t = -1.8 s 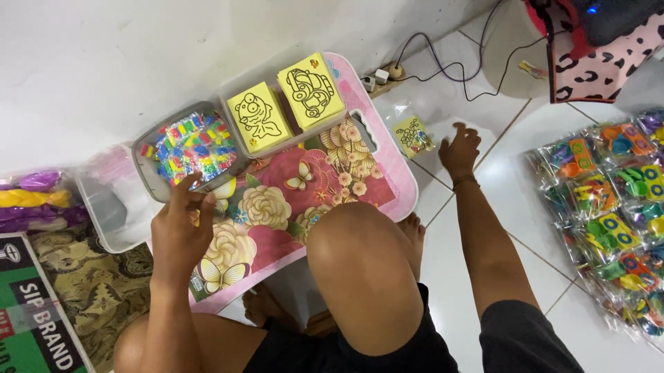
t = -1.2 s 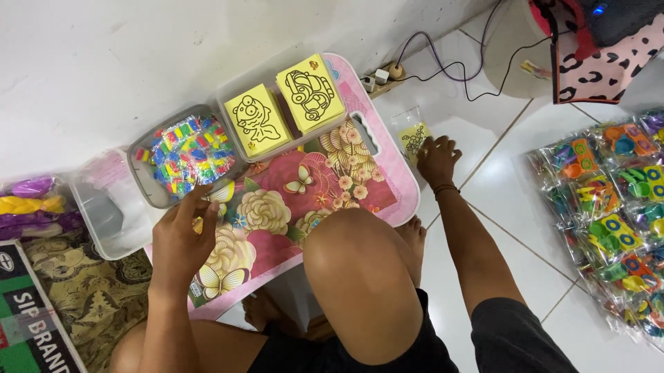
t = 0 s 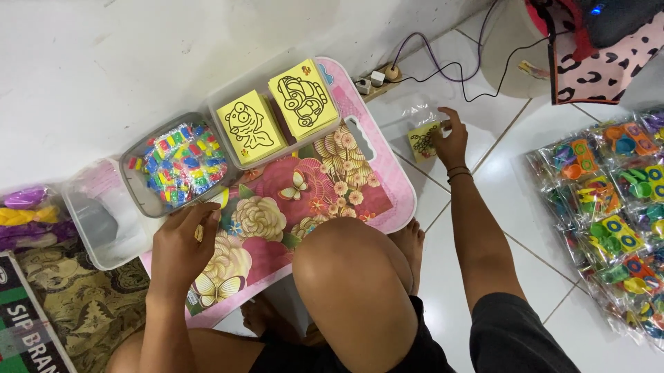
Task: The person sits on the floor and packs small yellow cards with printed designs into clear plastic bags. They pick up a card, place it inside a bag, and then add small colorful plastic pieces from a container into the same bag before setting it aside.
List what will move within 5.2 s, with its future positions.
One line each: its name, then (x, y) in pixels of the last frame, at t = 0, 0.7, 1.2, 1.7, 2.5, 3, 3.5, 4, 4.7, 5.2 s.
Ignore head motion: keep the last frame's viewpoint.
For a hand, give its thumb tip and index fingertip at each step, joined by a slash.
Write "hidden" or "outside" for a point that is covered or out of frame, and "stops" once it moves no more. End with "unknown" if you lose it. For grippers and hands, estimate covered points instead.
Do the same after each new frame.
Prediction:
bagged yellow card with grape-like drawing: (424, 140) (428, 129) (415, 141) (409, 134) (409, 133) (409, 133) (409, 132) (412, 134) hidden hidden
left hand: (215, 212)/(218, 206) (220, 213)/(223, 211) (223, 214)/(226, 213) (224, 215)/(228, 214) (227, 217)/(231, 216) (229, 218)/(232, 217) (226, 217)/(231, 215) (217, 217)/(219, 215) (191, 230)/(192, 217) (186, 243)/(194, 239)
right hand: (436, 133)/(438, 109) (433, 120)/(441, 121) (424, 126)/(437, 117) (424, 127)/(426, 113) (422, 125)/(429, 110) (415, 138)/(412, 127) (412, 145)/(410, 135) (458, 125)/(450, 117) (319, 144)/(301, 143) (222, 200)/(217, 192)

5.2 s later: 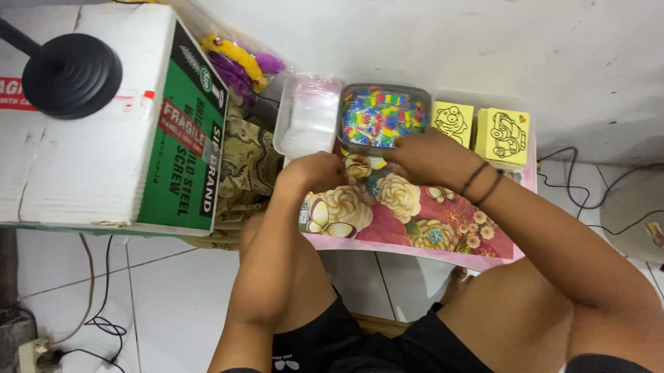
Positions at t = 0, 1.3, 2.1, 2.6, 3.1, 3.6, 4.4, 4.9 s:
clear plastic bag: hidden (345, 104) (400, 171) (418, 176) (419, 197) (423, 180) (426, 170) (427, 163)
left hand: (345, 182)/(340, 183) (353, 168)/(352, 161) (396, 156)/(396, 162) (409, 184)/(408, 182) (416, 185)/(414, 181) (408, 175)/(399, 175) (411, 178)/(411, 170) (398, 180)/(401, 160)
right hand: (399, 170)/(394, 161) (363, 111)/(369, 107) (410, 185)/(410, 173) (439, 182)/(428, 150) (432, 178)/(435, 173) (448, 150)/(450, 160) (442, 156)/(426, 173) (471, 125)/(449, 135)

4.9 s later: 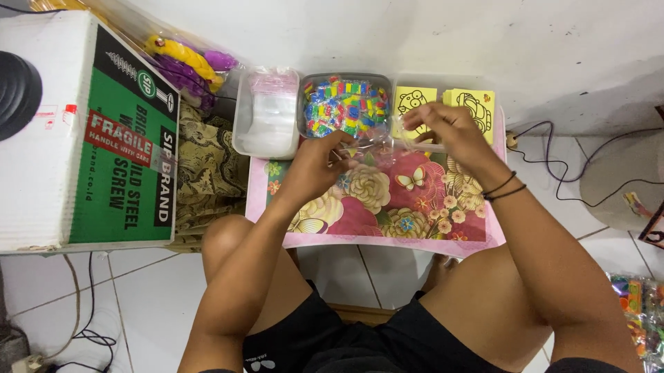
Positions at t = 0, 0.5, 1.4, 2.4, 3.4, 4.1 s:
clear plastic bag: (382, 147) (376, 146) (380, 148) (375, 135) (366, 145) (379, 144)
yellow card with car drawing: (472, 114) (472, 114) (490, 105) (435, 107) (409, 109) (383, 140)
right hand: (423, 106)/(405, 118) (451, 140)/(451, 117) (495, 115)/(495, 84) (469, 101)/(456, 92) (457, 103)/(456, 88) (427, 127)/(421, 113)

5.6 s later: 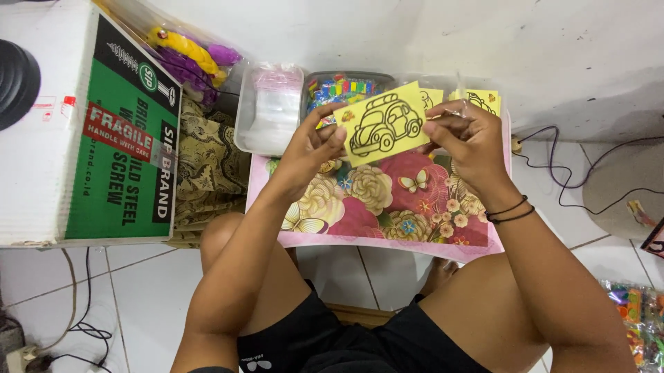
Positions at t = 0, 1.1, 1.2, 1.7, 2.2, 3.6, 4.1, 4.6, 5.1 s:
clear plastic bag: (397, 122) (399, 135) (400, 134) (399, 132) (378, 114) (380, 123) (379, 132) stops
yellow card with car drawing: (382, 123) (384, 136) (385, 135) (384, 134) (361, 117) (362, 125) (368, 135) stops
left hand: (344, 131)/(344, 106) (351, 146)/(356, 123) (353, 145)/(357, 122) (351, 143)/(355, 124) (334, 128)/(336, 109) (332, 130)/(335, 114) (343, 141)/(348, 121) (343, 141)/(340, 123) (346, 143)/(343, 123)
right hand: (426, 126)/(428, 114) (426, 127)/(430, 113) (427, 125)/(432, 112) (438, 117)/(432, 117) (451, 107)/(439, 124) (435, 116)/(425, 109) (427, 121)/(419, 114) (433, 113)/(450, 89) (426, 116)/(449, 87)

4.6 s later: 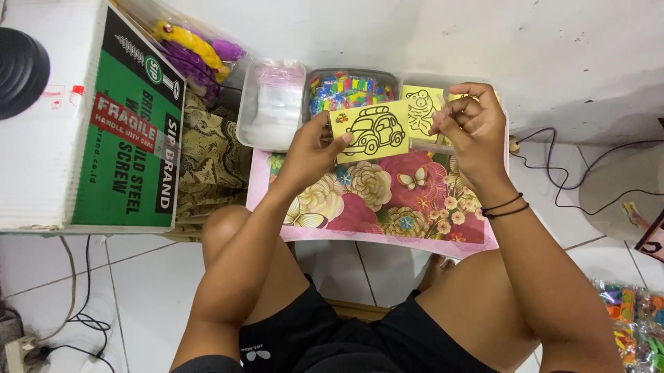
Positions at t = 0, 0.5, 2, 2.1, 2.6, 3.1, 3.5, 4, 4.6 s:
clear plastic bag: (384, 130) (383, 128) (342, 94) (342, 95) (345, 97) (348, 101) (347, 103) (341, 96) (356, 120)
yellow card with car drawing: (369, 132) (372, 130) (332, 98) (332, 99) (335, 101) (338, 105) (337, 105) (334, 100) (340, 119)
left hand: (348, 138)/(344, 120) (350, 140)/(347, 120) (311, 109)/(307, 94) (311, 110)/(308, 95) (315, 111)/(313, 94) (319, 114)/(315, 98) (318, 113)/(314, 96) (311, 108)/(309, 94) (316, 108)/(320, 104)
right hand: (437, 111)/(454, 88) (430, 114)/(453, 86) (341, 165)/(328, 151) (340, 165)/(329, 155) (342, 171)/(332, 162) (334, 169)/(330, 163) (333, 167)/(330, 162) (357, 140)/(355, 139) (453, 95)/(453, 96)

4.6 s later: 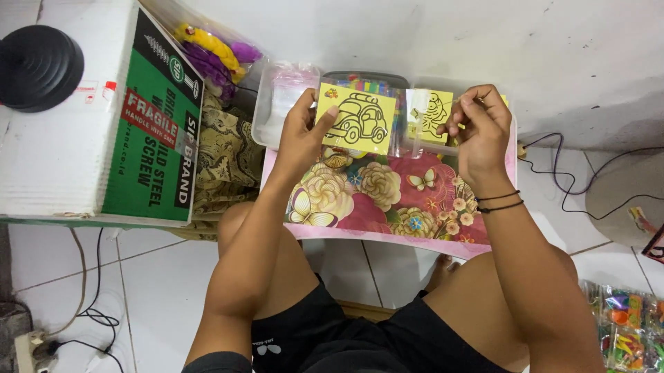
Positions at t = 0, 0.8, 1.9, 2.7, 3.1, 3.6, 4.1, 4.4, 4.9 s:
clear plastic bag: (371, 120) (377, 114) (395, 115) (402, 126) (399, 130) (396, 132) (402, 139) (401, 136) (397, 134)
yellow card with car drawing: (356, 118) (360, 113) (386, 116) (390, 128) (385, 133) (382, 133) (389, 140) (387, 136) (385, 135)
left hand: (333, 107)/(337, 103) (329, 104)/(334, 98) (351, 122)/(356, 107) (365, 139)/(362, 116) (368, 140)/(363, 110) (367, 138)/(364, 110) (375, 149)/(372, 115) (373, 150)/(368, 113) (374, 149)/(365, 110)
right hand: (466, 97)/(466, 98) (454, 110)/(453, 109) (441, 119)/(444, 114) (450, 116)/(454, 110) (427, 131)/(432, 121) (422, 144)/(426, 133) (415, 157)/(414, 126) (421, 142)/(420, 140) (439, 135)/(425, 151)

